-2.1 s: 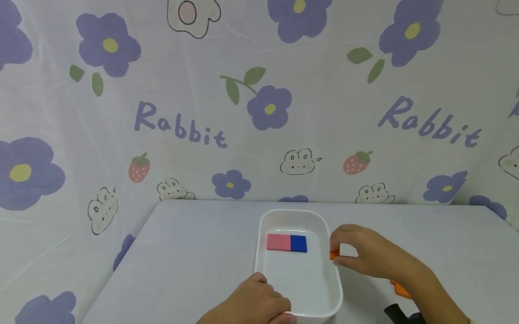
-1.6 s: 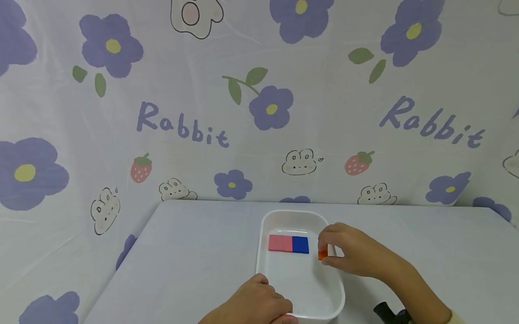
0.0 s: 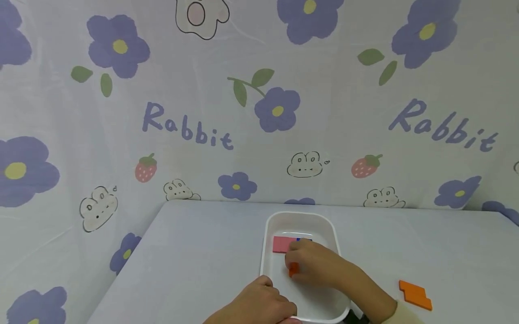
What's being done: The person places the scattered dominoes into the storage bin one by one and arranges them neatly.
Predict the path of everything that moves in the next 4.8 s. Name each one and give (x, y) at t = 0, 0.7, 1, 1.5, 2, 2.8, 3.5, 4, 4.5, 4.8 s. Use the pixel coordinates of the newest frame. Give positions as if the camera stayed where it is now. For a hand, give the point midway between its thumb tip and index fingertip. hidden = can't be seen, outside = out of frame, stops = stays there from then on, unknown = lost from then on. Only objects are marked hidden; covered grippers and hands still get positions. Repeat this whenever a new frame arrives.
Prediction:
orange domino: (294, 269) (291, 268) (289, 265) (280, 263) (276, 260) stops
right hand: (293, 263) (294, 265) (296, 272) (288, 273) (284, 275) (290, 272) (326, 258) (366, 264) (382, 272) (383, 272)

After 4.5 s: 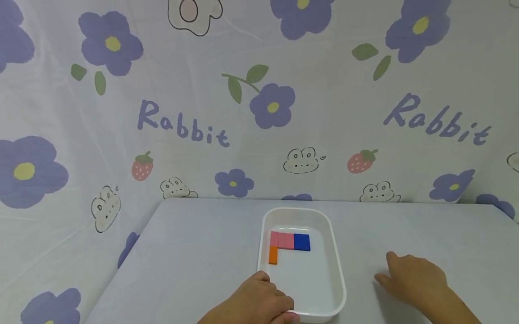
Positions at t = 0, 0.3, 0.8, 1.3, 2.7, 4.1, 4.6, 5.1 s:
orange domino: hidden hidden hidden hidden (372, 258) (344, 254) (331, 256) (321, 259)

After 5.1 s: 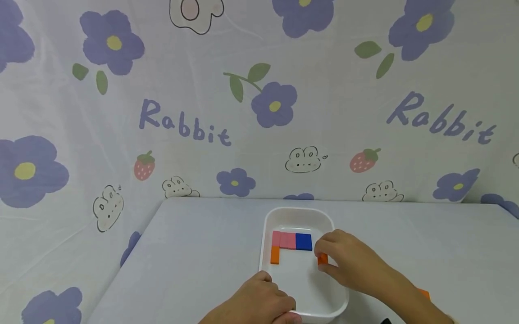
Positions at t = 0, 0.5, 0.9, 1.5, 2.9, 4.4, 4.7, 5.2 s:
orange domino: (323, 259) (315, 262) (308, 266) (300, 265) (293, 264) (284, 259) stops
right hand: (318, 255) (311, 259) (304, 260) (298, 261) (299, 266) (290, 280) (287, 280) (286, 278)

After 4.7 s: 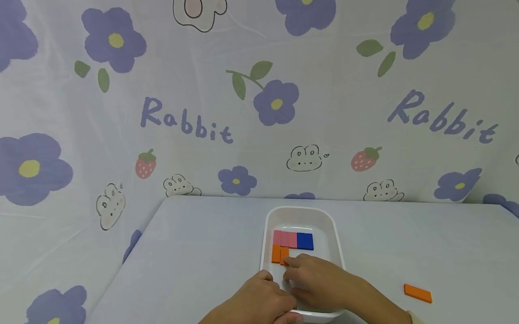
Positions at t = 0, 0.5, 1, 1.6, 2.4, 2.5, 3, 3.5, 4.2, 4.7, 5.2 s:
orange domino: (418, 293) (418, 293) (418, 293) (418, 293) hidden hidden hidden hidden (408, 290) (408, 286) (403, 281)
right hand: (288, 277) (287, 275) (287, 275) (302, 270) (347, 257) (354, 258) (393, 270) (398, 280) (400, 275) (398, 273) (391, 272)

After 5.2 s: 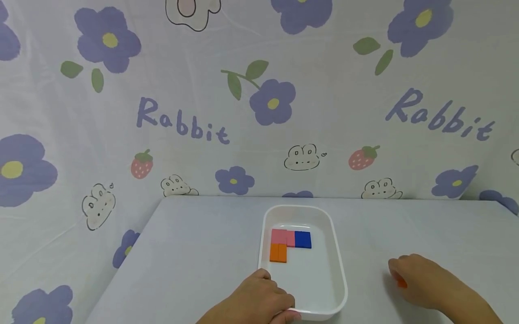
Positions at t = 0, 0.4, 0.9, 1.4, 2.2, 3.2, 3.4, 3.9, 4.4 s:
orange domino: (401, 281) (395, 279) (381, 274) (368, 264) (349, 261) (329, 266) (325, 267) (319, 267) (313, 270)
right hand: (389, 272) (381, 273) (368, 271) (359, 262) (341, 258) (324, 261) (320, 262) (314, 263) (308, 265)

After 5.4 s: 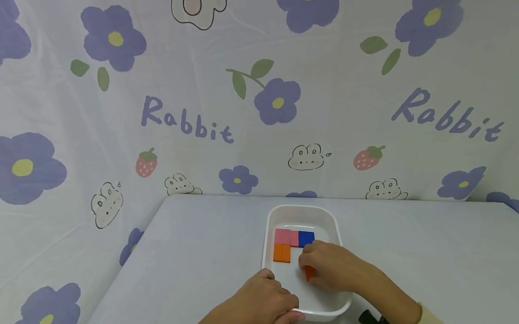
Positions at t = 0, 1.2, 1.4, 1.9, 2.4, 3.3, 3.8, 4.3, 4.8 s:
orange domino: (310, 272) (307, 265) (307, 265) (305, 260) (306, 256) (303, 254) (298, 255) (296, 254) hidden
right hand: (306, 267) (309, 278) (309, 278) (305, 276) (308, 270) (307, 267) (304, 269) (303, 271) unknown

